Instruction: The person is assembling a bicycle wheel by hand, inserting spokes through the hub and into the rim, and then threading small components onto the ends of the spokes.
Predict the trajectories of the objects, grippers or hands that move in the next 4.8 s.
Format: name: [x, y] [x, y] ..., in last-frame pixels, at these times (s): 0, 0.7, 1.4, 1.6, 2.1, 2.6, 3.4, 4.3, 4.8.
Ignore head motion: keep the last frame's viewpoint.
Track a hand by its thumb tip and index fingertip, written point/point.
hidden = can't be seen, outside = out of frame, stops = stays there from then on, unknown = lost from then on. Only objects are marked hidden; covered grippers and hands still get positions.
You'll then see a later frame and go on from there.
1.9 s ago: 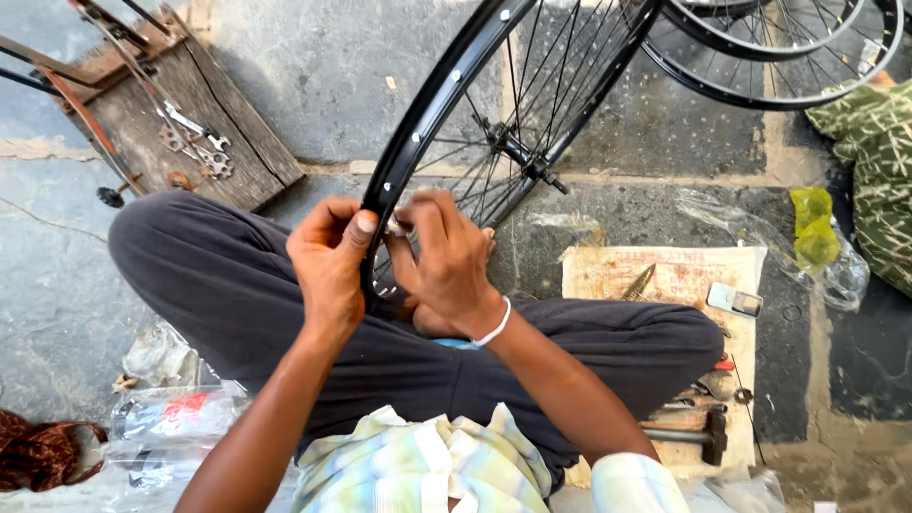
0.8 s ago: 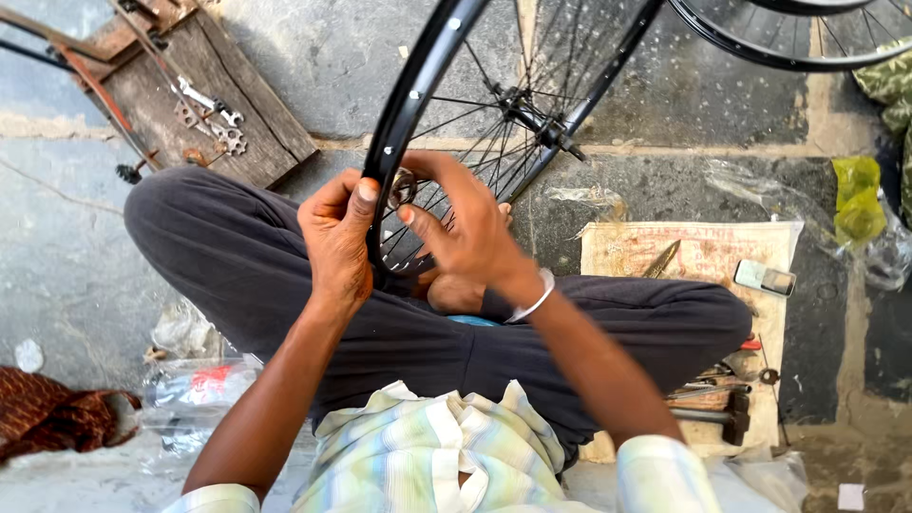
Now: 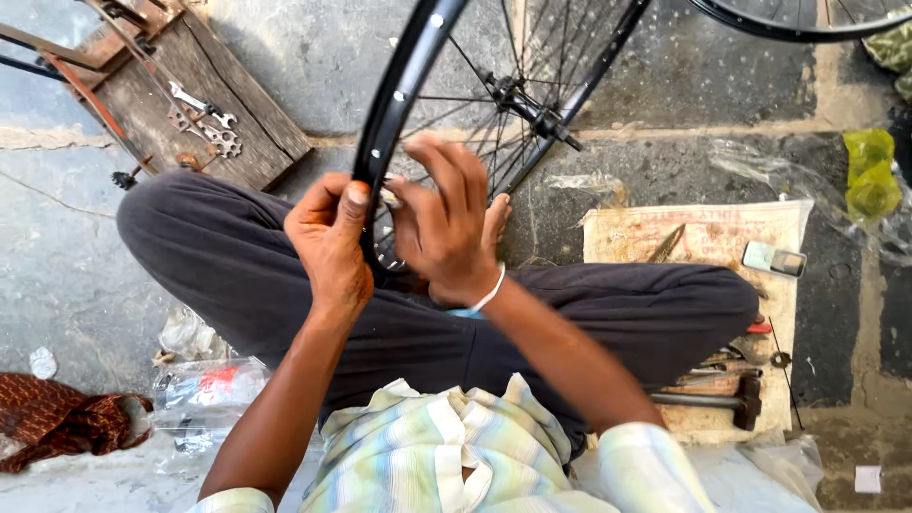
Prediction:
black spoked bicycle wheel: [513, 97] [523, 107] [517, 107] [522, 104] [522, 111] [530, 112] [516, 106] [516, 109] [513, 96]
round silver spoke wrench: [390, 195] [399, 197] [402, 185] [420, 182] [374, 161] [380, 156] [349, 146] [364, 149] [368, 139]
left hand: [359, 186]/[364, 184] [372, 197]/[386, 195] [315, 151]/[335, 117] [348, 148]/[351, 120] [326, 147]/[339, 144] [332, 149]/[343, 144] [315, 138]/[329, 125] [321, 139]/[334, 142] [320, 131]/[335, 118]
right hand: [391, 198]/[396, 183] [394, 227]/[403, 194] [400, 208]/[407, 188] [412, 201]/[435, 172] [395, 172]/[379, 142] [380, 185]/[380, 153] [357, 155]/[348, 98] [362, 180]/[358, 138] [372, 174]/[379, 136]

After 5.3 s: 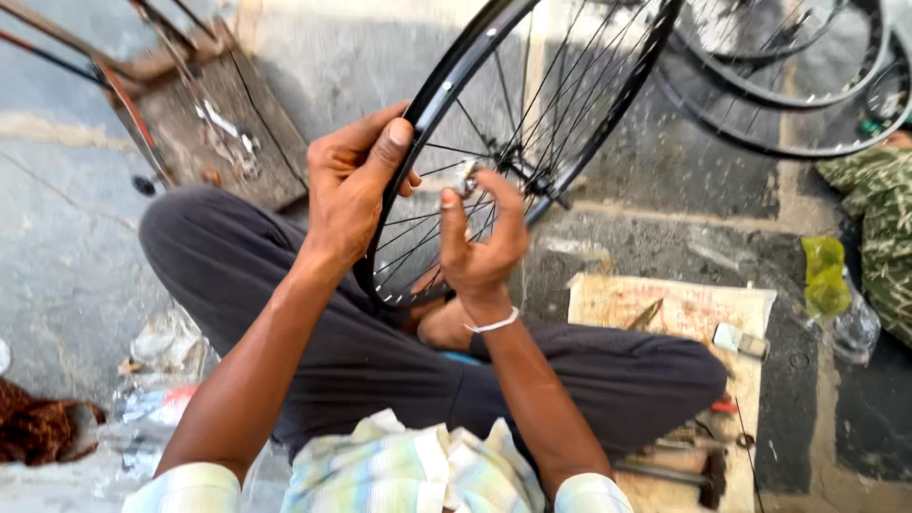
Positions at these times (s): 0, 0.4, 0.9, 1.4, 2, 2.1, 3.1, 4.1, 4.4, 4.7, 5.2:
black spoked bicycle wheel: [513, 154] [513, 140] [531, 144] [520, 143] [517, 144] [520, 148] [523, 140] stops
round silver spoke wrench: [465, 178] [399, 191] [398, 187] [393, 185] [393, 182] [389, 190] [446, 168] [388, 180] [379, 178] [390, 179] [391, 175]
left hand: [398, 130]/[411, 106] [366, 186]/[371, 161] [361, 180]/[370, 166] [346, 177]/[361, 169] [348, 179]/[361, 169] [349, 176]/[361, 168] [375, 148]/[392, 181] [353, 175]/[363, 177] [342, 172]/[353, 177] [350, 168]/[368, 177] [347, 164]/[362, 169]
right hand: [439, 189]/[471, 169] [410, 234]/[406, 182] [404, 222]/[406, 173] [403, 198]/[411, 147] [387, 205]/[397, 168] [390, 208]/[399, 162] [429, 191]/[449, 162] [381, 199]/[396, 152] [378, 205]/[374, 159] [384, 205]/[403, 186] [387, 198]/[409, 186]

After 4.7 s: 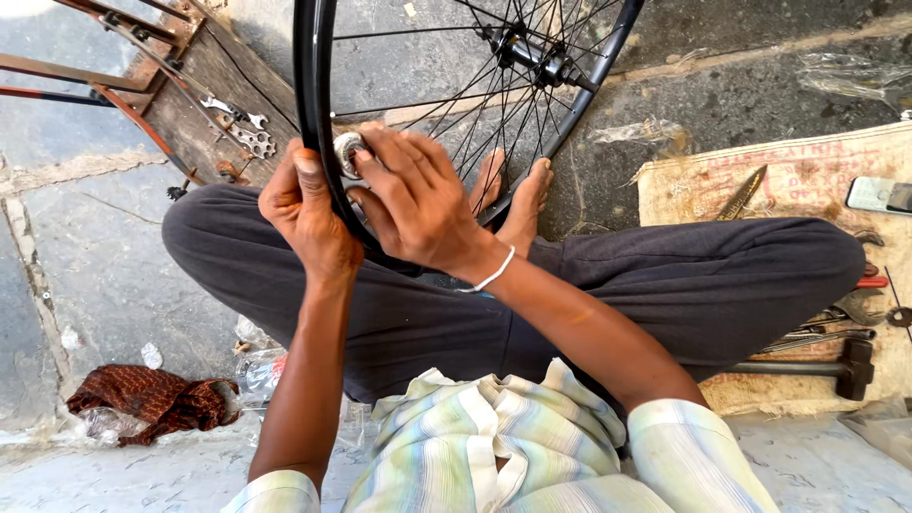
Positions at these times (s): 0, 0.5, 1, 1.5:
right hand: [358, 183]/[364, 158] [354, 177]/[368, 159] [353, 170]/[359, 147] [340, 158]/[355, 134]

